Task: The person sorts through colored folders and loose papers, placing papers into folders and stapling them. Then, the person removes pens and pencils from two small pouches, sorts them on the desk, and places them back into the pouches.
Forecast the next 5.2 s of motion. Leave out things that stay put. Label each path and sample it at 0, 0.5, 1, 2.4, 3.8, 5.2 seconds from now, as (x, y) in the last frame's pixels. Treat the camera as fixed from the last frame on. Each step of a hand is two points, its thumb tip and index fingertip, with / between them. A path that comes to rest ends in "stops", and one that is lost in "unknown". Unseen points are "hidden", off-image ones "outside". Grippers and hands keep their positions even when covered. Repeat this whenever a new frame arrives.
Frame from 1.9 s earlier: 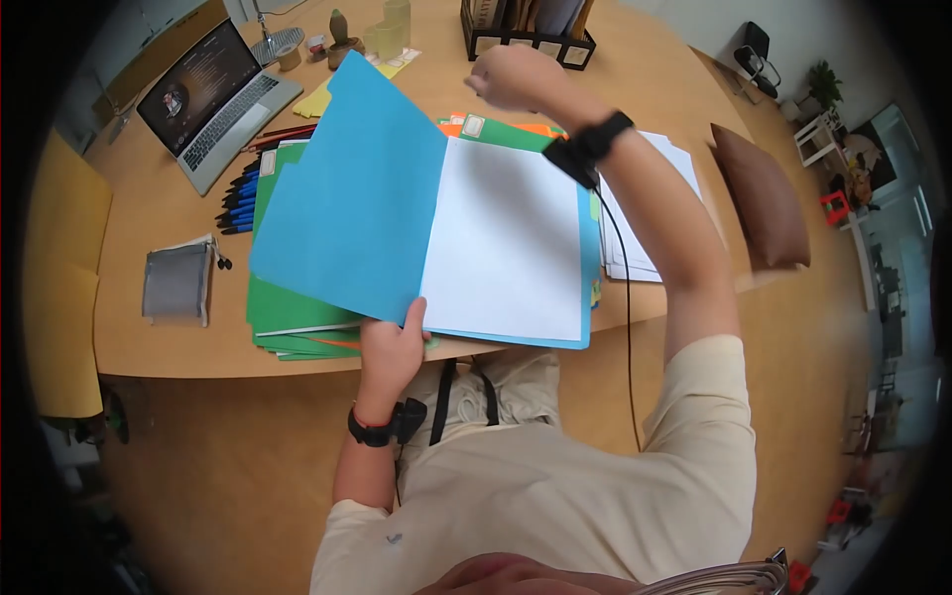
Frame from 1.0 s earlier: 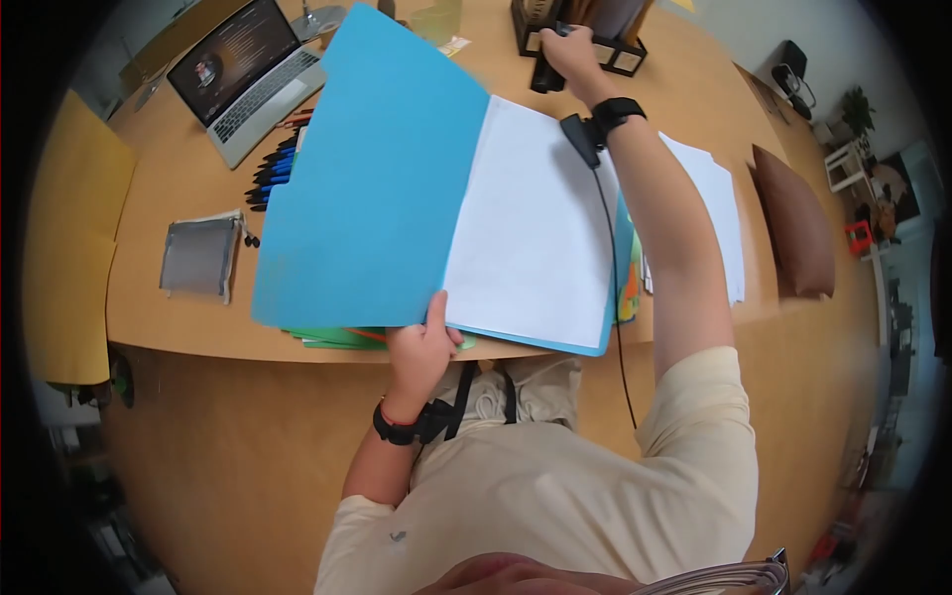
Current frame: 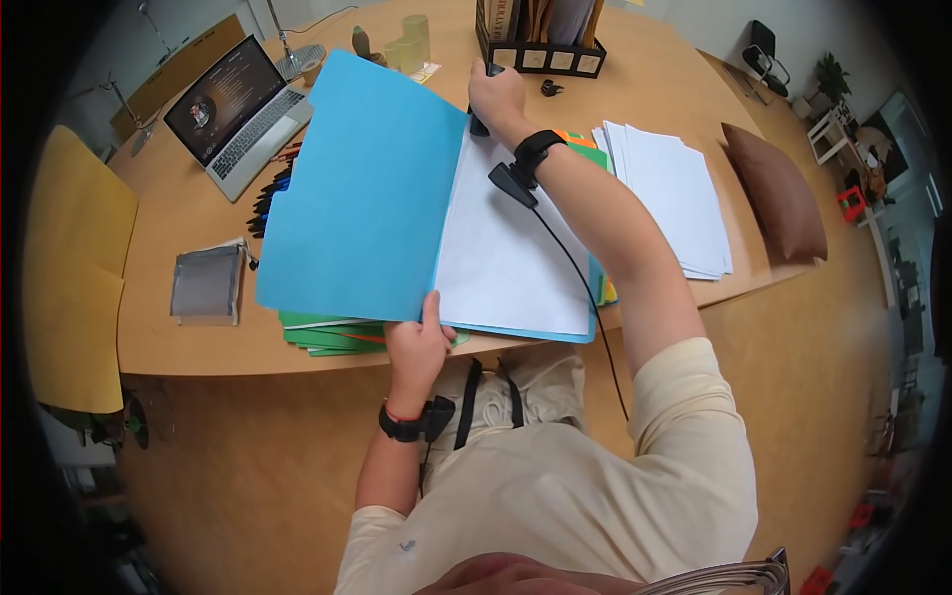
blue folder: (446, 220) (444, 223) (443, 217) (523, 234) (455, 239) (484, 236)
black stapler: (482, 104) (503, 109) (520, 105) stops
left hand: (434, 291)/(440, 305) (433, 291)/(438, 306) (435, 293)/(437, 303) (463, 310)/(457, 279) (479, 327)/(471, 309) (451, 312)/(453, 297)
right hand: (473, 61)/(486, 80) (483, 85)/(484, 91) (514, 101)/(527, 97) (584, 291)/(582, 269) (404, 93)/(413, 90) (530, 211)/(534, 168)

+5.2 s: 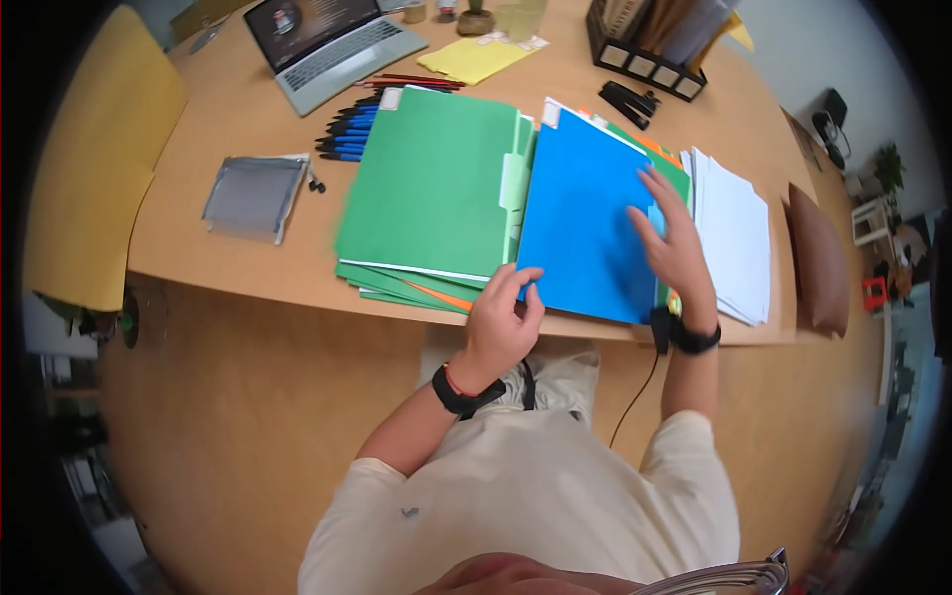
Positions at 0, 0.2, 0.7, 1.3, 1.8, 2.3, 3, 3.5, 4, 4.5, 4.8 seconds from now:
blue folder: (586, 223) (582, 206) (449, 170) (395, 253) stops
green folder: (669, 176) (669, 176) (669, 176) (669, 176) (617, 215) (595, 211) (543, 203) (546, 202) (545, 204) (541, 208) (541, 212)
white paper sheet: hidden hidden hidden hidden (746, 246) (746, 246) (746, 246) (744, 251) (651, 233) (627, 235) (620, 238)
left hand: (532, 288)/(538, 274) (514, 280)/(523, 265) (370, 249)/(372, 233) (533, 280)/(519, 241) (583, 278)/(572, 262) (534, 251)/(533, 248) (518, 258)/(514, 273) stops
right hand: (632, 214)/(644, 174) (654, 257)/(670, 232) unknown

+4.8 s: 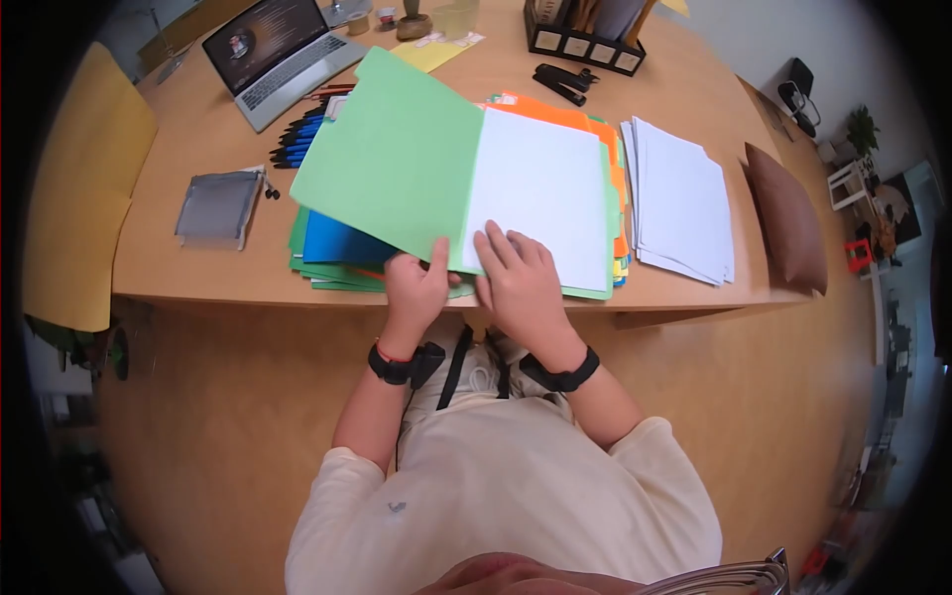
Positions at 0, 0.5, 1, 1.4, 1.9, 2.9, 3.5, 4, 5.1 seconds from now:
green folder: (470, 190) (463, 186) (461, 182) (454, 179) (452, 179) (452, 179) (449, 175) (446, 173) (522, 192)
black stapler: (561, 83) (561, 83) (545, 74) (547, 78) (515, 51) (490, 63) (548, 85) (560, 85) (563, 83)
white paper sheet: (540, 201) (536, 196) (532, 190) (524, 179) (526, 183) (521, 194) (524, 180) (525, 180) hidden
left hand: (448, 239)/(453, 252) (458, 247)/(455, 255) (449, 251)/(447, 262) (449, 247)/(450, 267) (448, 247)/(447, 269) (449, 249)/(447, 272) (444, 247)/(445, 271) (442, 245)/(446, 274) (478, 265)/(477, 221)
right hand: (485, 277)/(482, 234) (477, 297)/(476, 242) (540, 80)/(548, 72) (555, 79)/(564, 71) (505, 29)/(508, 31) (480, 33)/(483, 55) (542, 80)/(551, 82) (570, 74)/(569, 65) (591, 253)/(593, 224)

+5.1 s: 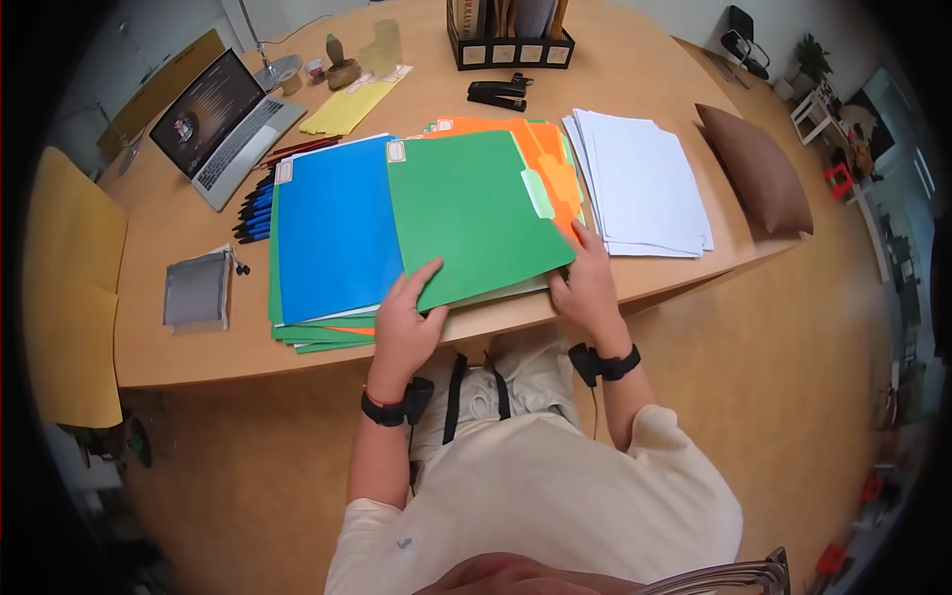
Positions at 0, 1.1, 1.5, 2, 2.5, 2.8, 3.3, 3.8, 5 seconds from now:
green folder: (473, 216) (448, 202) (426, 203) (418, 204) (451, 208) (476, 224) (461, 209) (392, 212) (339, 234)
orange folder: (543, 164) (543, 164) (543, 164) (543, 164) (543, 164) (543, 164) (543, 164) (543, 164) (509, 187)
left hand: (444, 300)/(432, 258) (451, 301)/(437, 278) (452, 303)/(439, 279) (450, 302)/(438, 279) (453, 304)/(440, 281) (457, 304)/(442, 286) (440, 297)/(433, 283) (338, 298)/(341, 284) (480, 287)/(463, 264)
right hand: (554, 261)/(549, 231) (420, 103)/(425, 93) (379, 92)/(389, 87) (377, 86)/(389, 83) (396, 159)/(396, 137) (411, 189)/(396, 168) (510, 212)/(507, 174) (563, 244)/(571, 217) (575, 238)/(577, 230)

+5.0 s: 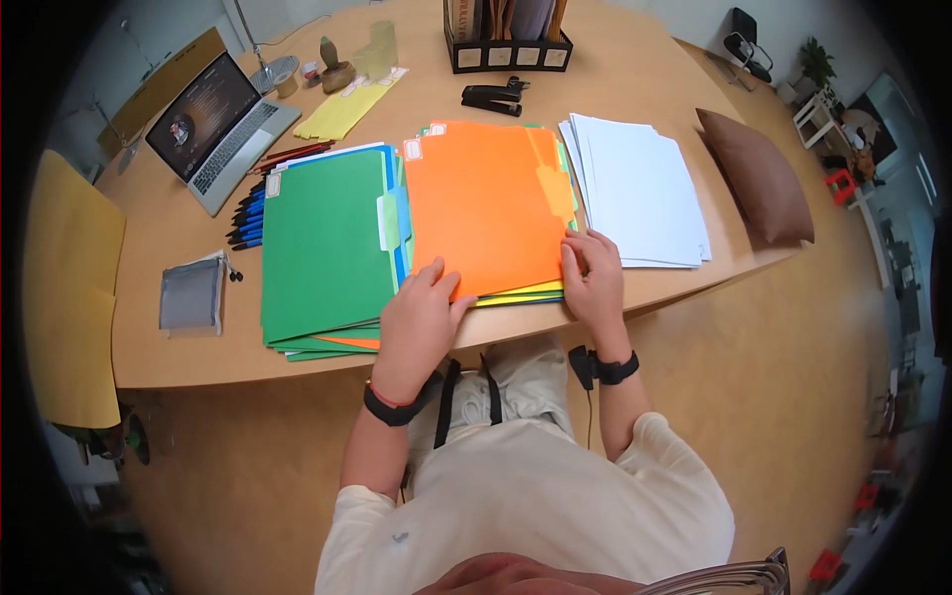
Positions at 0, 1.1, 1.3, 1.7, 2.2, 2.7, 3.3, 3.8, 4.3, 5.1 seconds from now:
orange folder: (485, 211) (487, 210) (479, 213) (418, 229) (421, 231) (421, 232) (421, 235) (416, 236) (416, 235) (400, 229)
white paper sheet: (643, 189) (643, 189) (643, 189) (643, 189) (644, 187) (641, 185) (503, 229) (494, 230) (493, 228) (477, 236)
left hand: (468, 300)/(452, 276) (448, 286)/(443, 276) (423, 282)/(421, 276) (405, 289)/(403, 283) (404, 293)/(402, 283) (405, 293)/(403, 281) (409, 297)/(409, 283) (406, 297)/(406, 283) (424, 298)/(420, 290) (404, 292)/(407, 291)
right hand: (566, 250)/(569, 242) (604, 245)/(598, 225) (603, 246)/(614, 224) (605, 251)/(625, 234) (614, 247)/(623, 230) (640, 252)/(641, 229) (467, 325)/(465, 294) (474, 324)/(458, 294) (471, 324)/(458, 293) (469, 98)/(476, 89)

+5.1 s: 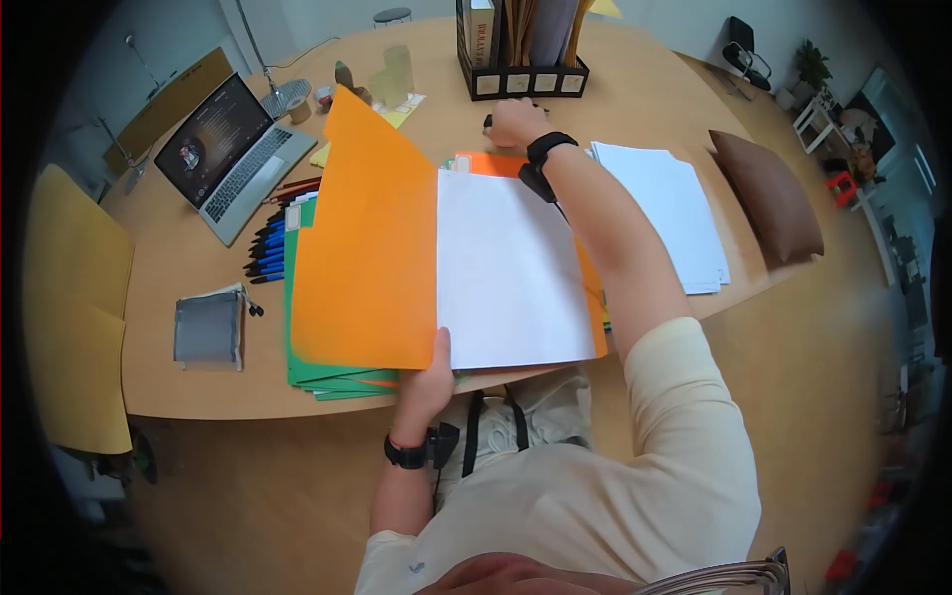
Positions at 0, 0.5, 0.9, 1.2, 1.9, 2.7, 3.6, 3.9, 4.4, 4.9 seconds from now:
orange folder: (431, 265) (428, 262) (431, 262) (429, 264) (431, 264) (426, 263) (423, 270) (511, 247) (502, 246) (492, 239)
black stapler: (503, 126) (502, 106) (456, 128) (447, 136) (463, 141) (517, 133) (517, 133) (517, 133) (517, 133) hidden
white paper sheet: (510, 271) (504, 263) (505, 273) (503, 280) (499, 273) (502, 266) (499, 268) (520, 348) (526, 337) (532, 327)
left hand: (441, 331)/(442, 328) (438, 331)/(439, 330) (439, 331)/(441, 333) (440, 330)/(439, 328) (442, 330)/(442, 329) (439, 329)/(440, 331) (435, 323)/(436, 325) (462, 341)/(455, 296) (452, 281)/(449, 280) (440, 277)/(442, 278)
right hand: (493, 128)/(499, 118) (484, 96)/(519, 82) (447, 109)/(456, 116) (433, 118)/(448, 126) (445, 128)/(453, 136) (513, 119)/(524, 118) (559, 308)/(561, 282) (562, 309)/(562, 280) (555, 313)/(551, 284) (423, 118)/(460, 131)

